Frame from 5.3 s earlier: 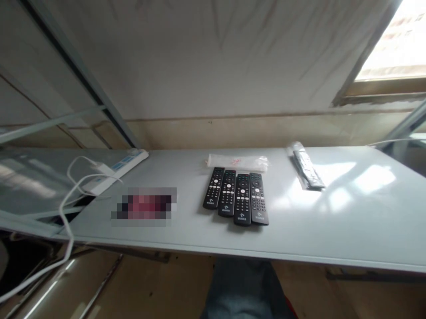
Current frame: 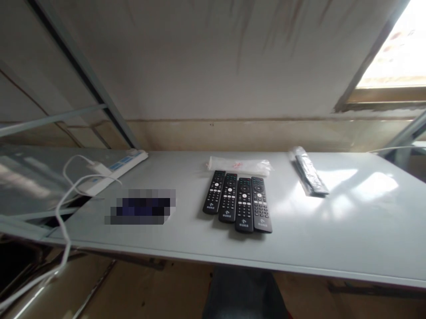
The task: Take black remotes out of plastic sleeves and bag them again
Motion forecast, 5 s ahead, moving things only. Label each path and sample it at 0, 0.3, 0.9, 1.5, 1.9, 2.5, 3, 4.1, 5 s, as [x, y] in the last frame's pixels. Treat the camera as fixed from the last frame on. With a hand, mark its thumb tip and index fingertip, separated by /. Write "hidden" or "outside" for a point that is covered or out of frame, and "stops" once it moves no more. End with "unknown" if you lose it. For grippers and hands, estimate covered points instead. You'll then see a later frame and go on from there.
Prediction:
black remote control: [310, 173] [310, 173] [310, 173] [315, 175] [305, 174] [278, 168] [276, 172] [267, 159] [244, 149]
clear plastic sleeve: [309, 171] [309, 171] [309, 171] [310, 171] [301, 168] [271, 165] [270, 171] [259, 159] [271, 124]

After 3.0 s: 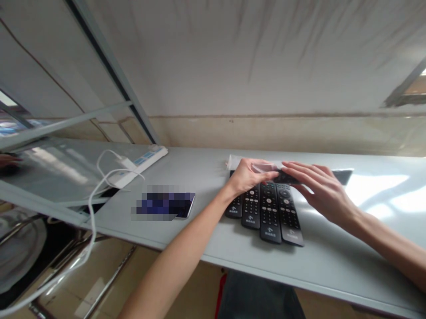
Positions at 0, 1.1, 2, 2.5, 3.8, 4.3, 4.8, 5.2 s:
black remote control: [311, 176] [297, 160] [272, 148] [240, 139] [235, 147] [233, 142] [237, 146] [263, 152]
clear plastic sleeve: [303, 175] [287, 160] [310, 121] [300, 148] [266, 166] [271, 162] [267, 163] [266, 162]
left hand: [286, 176]/[279, 172] [264, 160]/[262, 156] [258, 155]/[257, 153] [246, 149]/[243, 144] [244, 154]/[241, 151] [245, 149]/[241, 145] [245, 156]/[245, 151] [271, 162]/[271, 160]
right hand: [296, 182]/[285, 167] [327, 154]/[322, 159] [346, 88]/[340, 106] [325, 158]/[335, 151] [293, 163]/[292, 160] [302, 160]/[297, 159] [292, 162]/[288, 162] [286, 164]/[279, 154]

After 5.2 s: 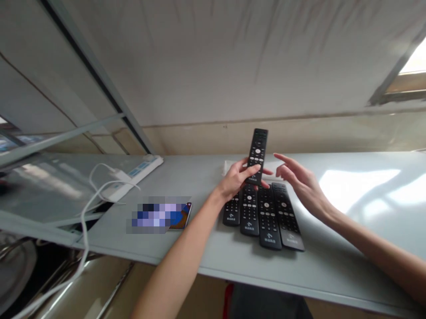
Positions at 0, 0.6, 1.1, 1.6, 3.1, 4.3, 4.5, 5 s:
black remote control: [257, 157] [313, 201] [304, 213] [306, 215] stops
black remote control: [268, 215] [268, 215] [268, 215] [267, 208] stops
left hand: [265, 167]/[266, 165] [276, 199]/[277, 181] [275, 201]/[274, 177] [269, 193]/[270, 172] [239, 173]/[239, 167] [220, 153]/[222, 149] [220, 154]/[222, 151] [225, 173]/[224, 153]
right hand: [280, 168]/[273, 159] [295, 181]/[306, 185] [293, 193]/[327, 213] [289, 194]/[321, 211] [282, 173]/[282, 174] [293, 163]/[294, 146] [293, 163]/[295, 145] [287, 173]/[290, 150]

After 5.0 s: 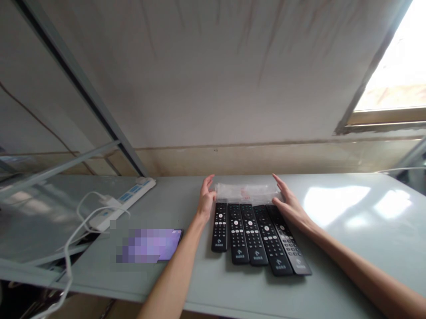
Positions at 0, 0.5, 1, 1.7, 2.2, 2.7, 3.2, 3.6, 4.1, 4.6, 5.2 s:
left hand: [216, 197]/[215, 177] [217, 202]/[220, 178] [216, 197]/[214, 177] [206, 184]/[206, 180] [211, 190]/[204, 195] [213, 195]/[205, 200] [212, 197]/[203, 200] [212, 195]/[203, 200] [212, 197]/[202, 201] [212, 197]/[204, 200] [208, 199]/[205, 187]
right hand: [272, 197]/[274, 175] [278, 205]/[271, 177] [282, 207]/[271, 179] [280, 200]/[274, 179] [285, 196]/[288, 190] [288, 199]/[293, 201] [292, 203]/[303, 205] unknown

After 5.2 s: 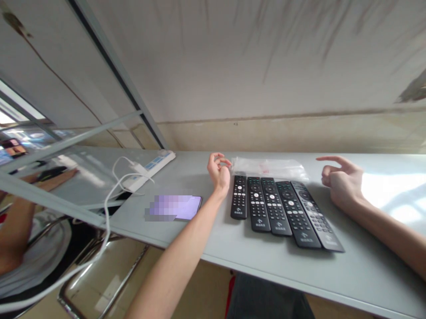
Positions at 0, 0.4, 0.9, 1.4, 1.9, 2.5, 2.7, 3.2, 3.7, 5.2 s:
clear plastic sleeve: [270, 168] [270, 168] [270, 168] [270, 168] [270, 168] [270, 168] [270, 168] [270, 168] [270, 168] [274, 143]
left hand: [226, 170]/[223, 158] [229, 170]/[231, 164] [228, 169]/[233, 165] [229, 170]/[236, 161] [225, 169]/[226, 160] [228, 170]/[228, 166] [227, 168]/[225, 161] [227, 169]/[229, 166] [230, 170]/[231, 165] [242, 170]/[246, 177]
right hand: [331, 182]/[318, 161] [326, 177]/[323, 151] [322, 173]/[320, 170] [324, 177]/[326, 154] [325, 174]/[321, 170] [322, 175]/[317, 166] [326, 181]/[317, 172] [324, 181]/[318, 176] [323, 180]/[316, 176] [311, 163]/[303, 147]

